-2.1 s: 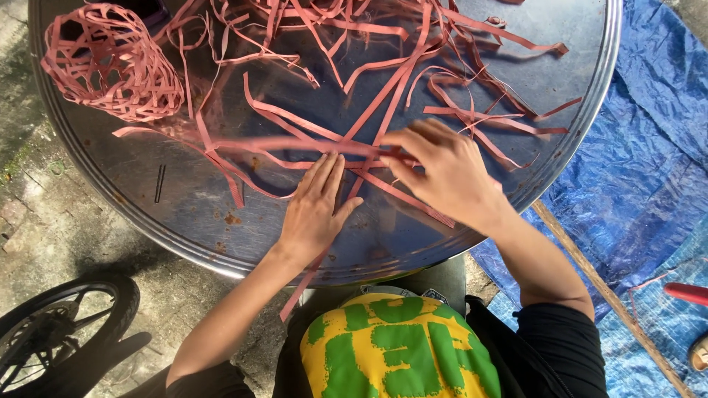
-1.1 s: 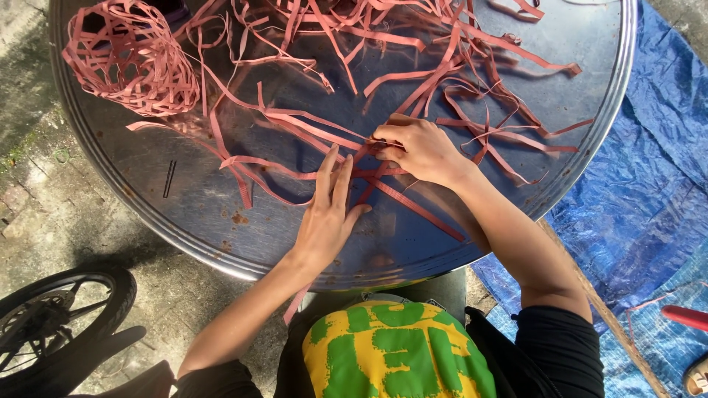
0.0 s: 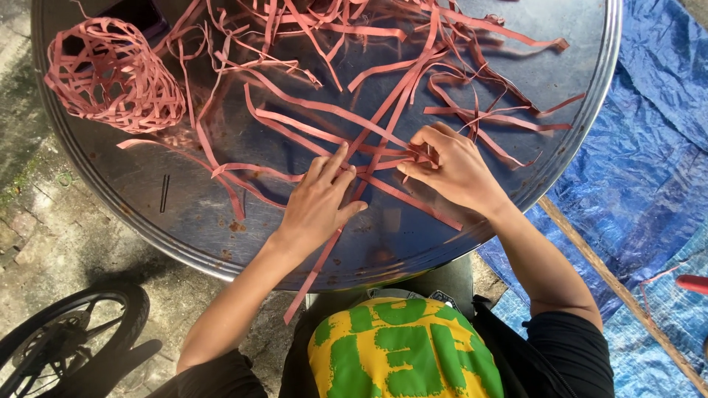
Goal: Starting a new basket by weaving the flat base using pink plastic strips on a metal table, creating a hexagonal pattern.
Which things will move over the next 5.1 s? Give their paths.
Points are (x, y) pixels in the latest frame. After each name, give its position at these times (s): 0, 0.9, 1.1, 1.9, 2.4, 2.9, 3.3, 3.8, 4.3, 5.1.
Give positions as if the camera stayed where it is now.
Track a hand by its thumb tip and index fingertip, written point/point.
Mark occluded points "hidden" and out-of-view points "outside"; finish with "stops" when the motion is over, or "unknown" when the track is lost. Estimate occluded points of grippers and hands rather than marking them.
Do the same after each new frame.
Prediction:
long pink plastic strip: (382, 151) (388, 149) (393, 149) (516, 66) (447, 31) outside (367, 101) (366, 82) (364, 131) (359, 145)
straight pink plastic strip: (387, 105) (387, 105) (387, 105) (387, 105) (387, 105) (387, 105) (387, 105) (387, 105) (352, 139) (373, 137)
right hand: (404, 168)/(412, 152) (406, 155)/(410, 167) (402, 152)/(405, 156) (544, 59)/(532, 70) unknown

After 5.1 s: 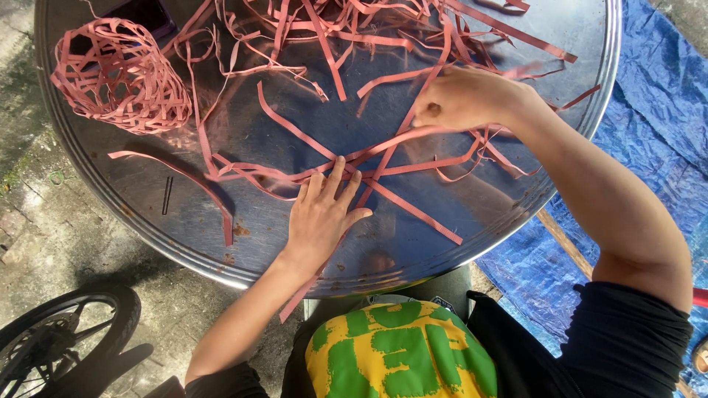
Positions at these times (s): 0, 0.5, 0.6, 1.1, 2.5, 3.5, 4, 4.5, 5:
long pink plastic strip: (363, 154) (365, 156) (366, 155) (363, 150) (364, 159) (370, 154) (352, 158) stops
pink plastic strip with a bent end: (352, 170) (352, 170) (352, 170) (352, 170) (352, 170) (366, 181) (357, 176) (332, 149) (352, 169)
straight pink plastic strip: (382, 147) (393, 141) (394, 138) (378, 116) (398, 101) (398, 101) (398, 101) (409, 103) (402, 96)
long pink plastic strip: (377, 174) (377, 174) (377, 174) (377, 174) (375, 185) (380, 179) (352, 216) (348, 220) (369, 186)
wavy pink plastic strip: (367, 174) (367, 174) (367, 174) (367, 174) (367, 174) (364, 180) (352, 183) stops
left hand: (374, 211)/(357, 176) (375, 212)/(356, 166) (375, 212)/(353, 164) (369, 212)/(350, 160) (375, 208)/(355, 166) (369, 203)/(350, 153) (375, 204)/(348, 153) (372, 202)/(348, 156) (370, 202)/(340, 165)
right hand: (416, 117)/(420, 128) (422, 132)/(413, 123) (424, 131)/(406, 116) (377, 133)/(378, 116) (386, 167)/(387, 157) (373, 196)/(383, 200) (352, 172)/(362, 160) (353, 167)/(363, 160) (376, 156)/(358, 137)

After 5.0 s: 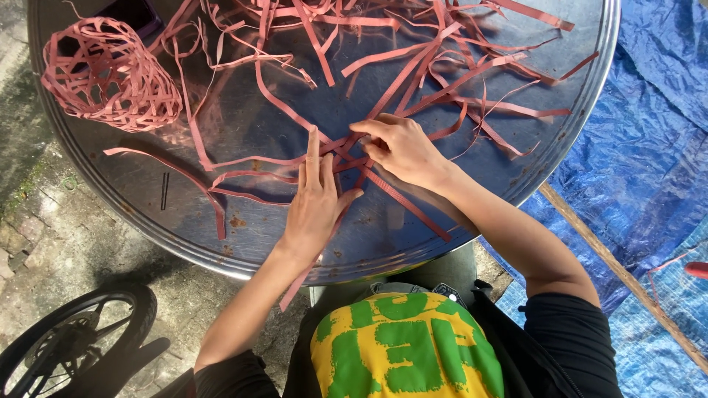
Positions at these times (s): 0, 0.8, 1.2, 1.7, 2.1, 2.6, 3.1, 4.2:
straight pink plastic strip: (396, 86) (396, 86) (396, 86) (396, 86) (396, 86) (375, 67) stops
long pink plastic strip: (363, 175) (359, 180) (358, 182) (355, 183) (354, 182) (364, 168) (366, 168) (371, 161)
left hand: (365, 190)/(332, 155) (361, 190)/(336, 164) (364, 189)/(338, 165) (359, 189)/(339, 166) (358, 187)/(337, 162) (359, 191)/(337, 168) (364, 192)/(341, 166) (366, 190)/(349, 154)
right hand: (369, 143)/(350, 125) (365, 146)/(352, 139) (349, 166)/(350, 134) (356, 168)/(352, 134) (355, 166)/(350, 128) (372, 134)/(365, 128) (375, 133)/(368, 140) (392, 120)/(383, 111)

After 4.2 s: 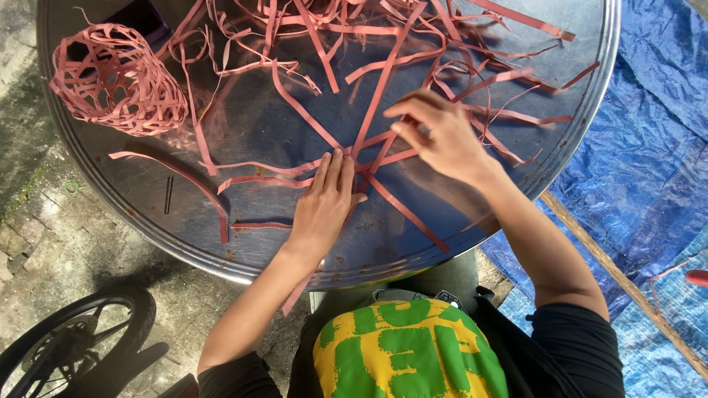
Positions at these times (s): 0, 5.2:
left hand: (368, 196)/(352, 160) (363, 196)/(372, 165)
right hand: (394, 127)/(386, 118) outside

